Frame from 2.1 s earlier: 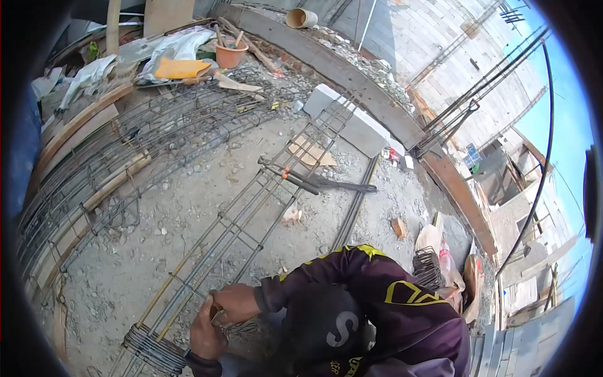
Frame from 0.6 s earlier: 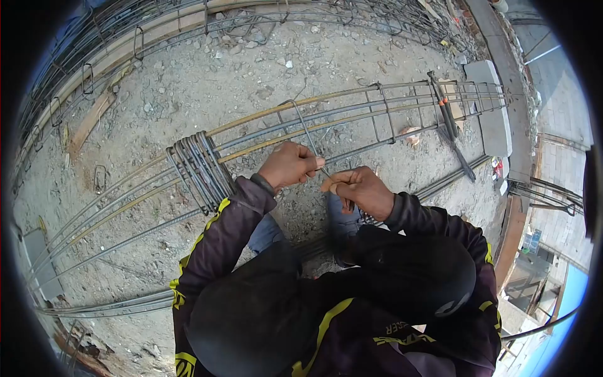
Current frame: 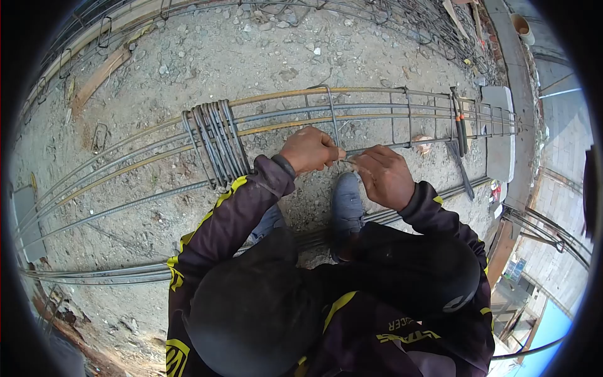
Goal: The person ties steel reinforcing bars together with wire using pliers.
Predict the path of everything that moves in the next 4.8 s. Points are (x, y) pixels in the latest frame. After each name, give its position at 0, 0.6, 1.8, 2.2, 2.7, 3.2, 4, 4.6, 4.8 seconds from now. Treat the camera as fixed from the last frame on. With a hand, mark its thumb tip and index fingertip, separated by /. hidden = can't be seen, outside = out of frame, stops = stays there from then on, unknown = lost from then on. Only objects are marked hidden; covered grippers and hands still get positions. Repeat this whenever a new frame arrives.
pliers with orange and black handles: (459, 118) (459, 118) (465, 133) (390, 177) (393, 174) (387, 181) (388, 186) (346, 206) (346, 206)
left hand: (344, 155)/(330, 162) (347, 150)/(331, 162) (346, 136)/(331, 143) (347, 137)/(331, 145) (348, 137)/(333, 143) (346, 138)/(332, 143) (348, 138)/(330, 147) (344, 132)/(329, 140) (345, 134)/(330, 141)
right hand: (360, 170)/(355, 161) (345, 172)/(344, 183) (458, 151)/(459, 134) (409, 196)/(393, 166) (417, 192)/(395, 157) (413, 198)/(395, 164) (407, 197)/(411, 190) (334, 223)/(341, 210) (336, 217)/(345, 210)

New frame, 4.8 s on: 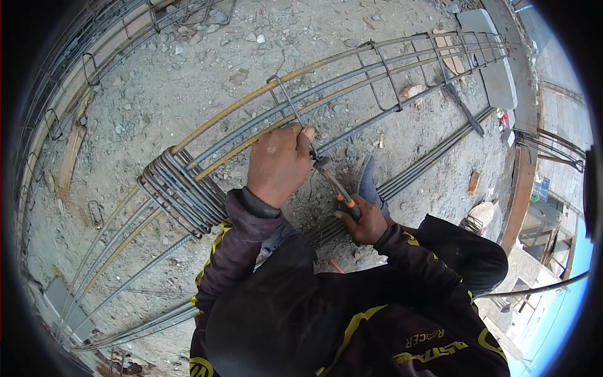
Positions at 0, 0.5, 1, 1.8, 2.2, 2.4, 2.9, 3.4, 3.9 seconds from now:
pliers with orange and black handles: (345, 200) (341, 200) (332, 198) (333, 205) (350, 212) (356, 203) (348, 207) (342, 204) (339, 208)
short piece of tie wire: (315, 155) (306, 159) (299, 157) hidden hidden hidden (317, 161) (313, 161) hidden
left hand: (311, 133)/(299, 143) (314, 86)/(271, 95) (301, 84)/(288, 90) (300, 85)/(285, 96) (300, 86)/(285, 93) (302, 86)/(286, 92) (304, 81)/(291, 96) (299, 82)/(286, 88) (292, 80)/(289, 89)
right hand: (337, 216)/(345, 204) (337, 212)/(343, 202) (335, 217)/(335, 207) (332, 230)/(331, 216) (356, 252)/(356, 221) (361, 240)/(376, 209) (345, 234)/(353, 207) (344, 235)/(349, 204) (339, 237)/(344, 212)

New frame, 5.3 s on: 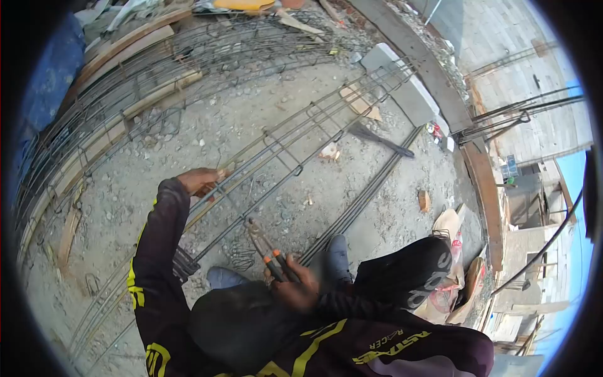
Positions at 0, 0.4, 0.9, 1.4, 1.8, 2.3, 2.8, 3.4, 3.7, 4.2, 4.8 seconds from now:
pliers with orange and black handles: (271, 256) (277, 253) (284, 242) (280, 240) (271, 245) (276, 244) (283, 240) (305, 240) (332, 220) (334, 227) (307, 144)
small bunch of bent tie wires: (241, 256) (241, 256) (241, 256) (241, 256) (266, 212) (267, 206) hidden hidden hidden hidden (268, 252)
left hand: (222, 171)/(225, 175) (262, 255)/(283, 224) (279, 239)/(277, 233) (210, 286)/(221, 289) (257, 236)/(289, 219) (269, 235)/(289, 219) (284, 236)/(294, 231) (257, 224)/(279, 230) (280, 215)/(288, 231) (242, 209)/(257, 211) (257, 205)/(274, 210)
right hand: (291, 254)/(266, 272) (280, 256)/(269, 268) (290, 255)/(296, 249) (290, 263)/(299, 263) (291, 270)/(295, 272) (287, 266)/(293, 263) (292, 262)/(298, 251) (329, 257)/(324, 245) (350, 237)/(340, 223) (354, 238)/(334, 229) (318, 163)/(318, 141)

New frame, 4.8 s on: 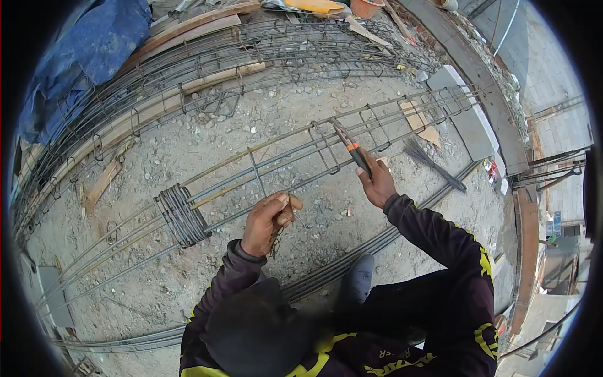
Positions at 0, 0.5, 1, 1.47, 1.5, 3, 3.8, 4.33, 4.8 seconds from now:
pliers with orange and black handles: (352, 148) (339, 137) stops
small bunch of bent tie wires: (275, 242) (297, 241) (352, 222) hidden hidden (380, 228) (390, 267) (383, 214) (390, 248)
left hand: (281, 194)/(298, 204) (306, 190)/(314, 203) (405, 177)/(399, 196) (428, 211)/(411, 221) (430, 213)/(413, 222) (433, 195)/(425, 213) (415, 228)/(423, 245) (417, 155)/(424, 171) (420, 187)/(426, 203)
right hand: (361, 170)/(366, 147) (349, 167)/(353, 143) (430, 206)/(435, 193) (432, 215)/(437, 211) (434, 214)/(438, 211) (450, 217)/(445, 214) (446, 235)/(441, 229) (429, 165)/(419, 151) (444, 185)/(422, 173)

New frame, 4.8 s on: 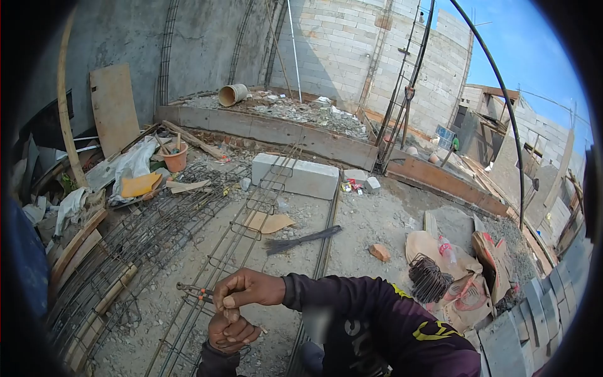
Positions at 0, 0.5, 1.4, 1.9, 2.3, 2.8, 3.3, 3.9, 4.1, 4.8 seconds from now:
small bunch of bent tie wires: (245, 347) (232, 321) hidden hidden hidden hidden hidden (94, 265) (89, 277) hidden
short piece of tie wire: hidden (211, 302) (229, 340) hidden hidden hidden hidden (100, 263) (96, 273) (141, 324)
left hand: (224, 305)/(233, 311) (199, 295)/(205, 281) (159, 337)/(165, 341) (160, 341)/(162, 346) (159, 341)/(163, 345) (158, 339)/(161, 344) (116, 282)/(123, 283) (77, 247)/(86, 251) (71, 258)/(79, 264) (143, 337)/(148, 344)
right hand: (225, 297)/(214, 299) (218, 309)/(213, 300) (241, 340)/(236, 345) (201, 344)/(197, 343) (175, 324)/(173, 323) (158, 343)/(155, 337) (134, 294)/(139, 291) (105, 271)/(103, 266) (101, 281)/(107, 290) (165, 344)/(165, 340)

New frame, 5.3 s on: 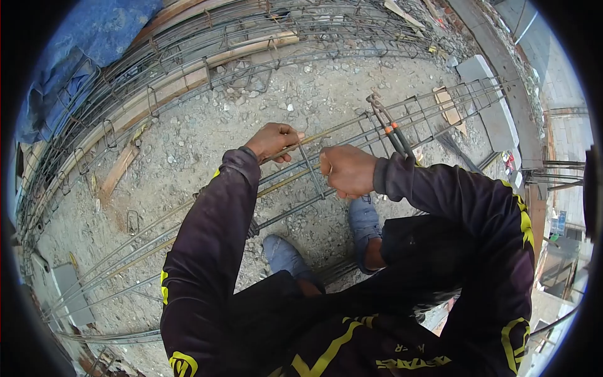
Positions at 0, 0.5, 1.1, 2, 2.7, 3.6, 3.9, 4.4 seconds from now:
short piece of tie wire: (326, 165) (314, 144) (310, 145) (298, 150) (299, 146) (301, 148) (296, 144) (296, 147)
left hand: (304, 133)/(297, 143) (298, 136)/(297, 141) (299, 137)/(295, 145) (300, 138)/(288, 151) (302, 140)/(292, 144) (298, 140)/(291, 143) (293, 142)/(289, 143) (299, 157)/(291, 142)
right hand: (336, 178)/(331, 175) (330, 163)/(331, 161) (327, 165)/(329, 172) (304, 166)/(303, 169) (303, 168)/(308, 155) (309, 172)/(313, 176) (310, 148)/(310, 149) (311, 150)/(303, 145)

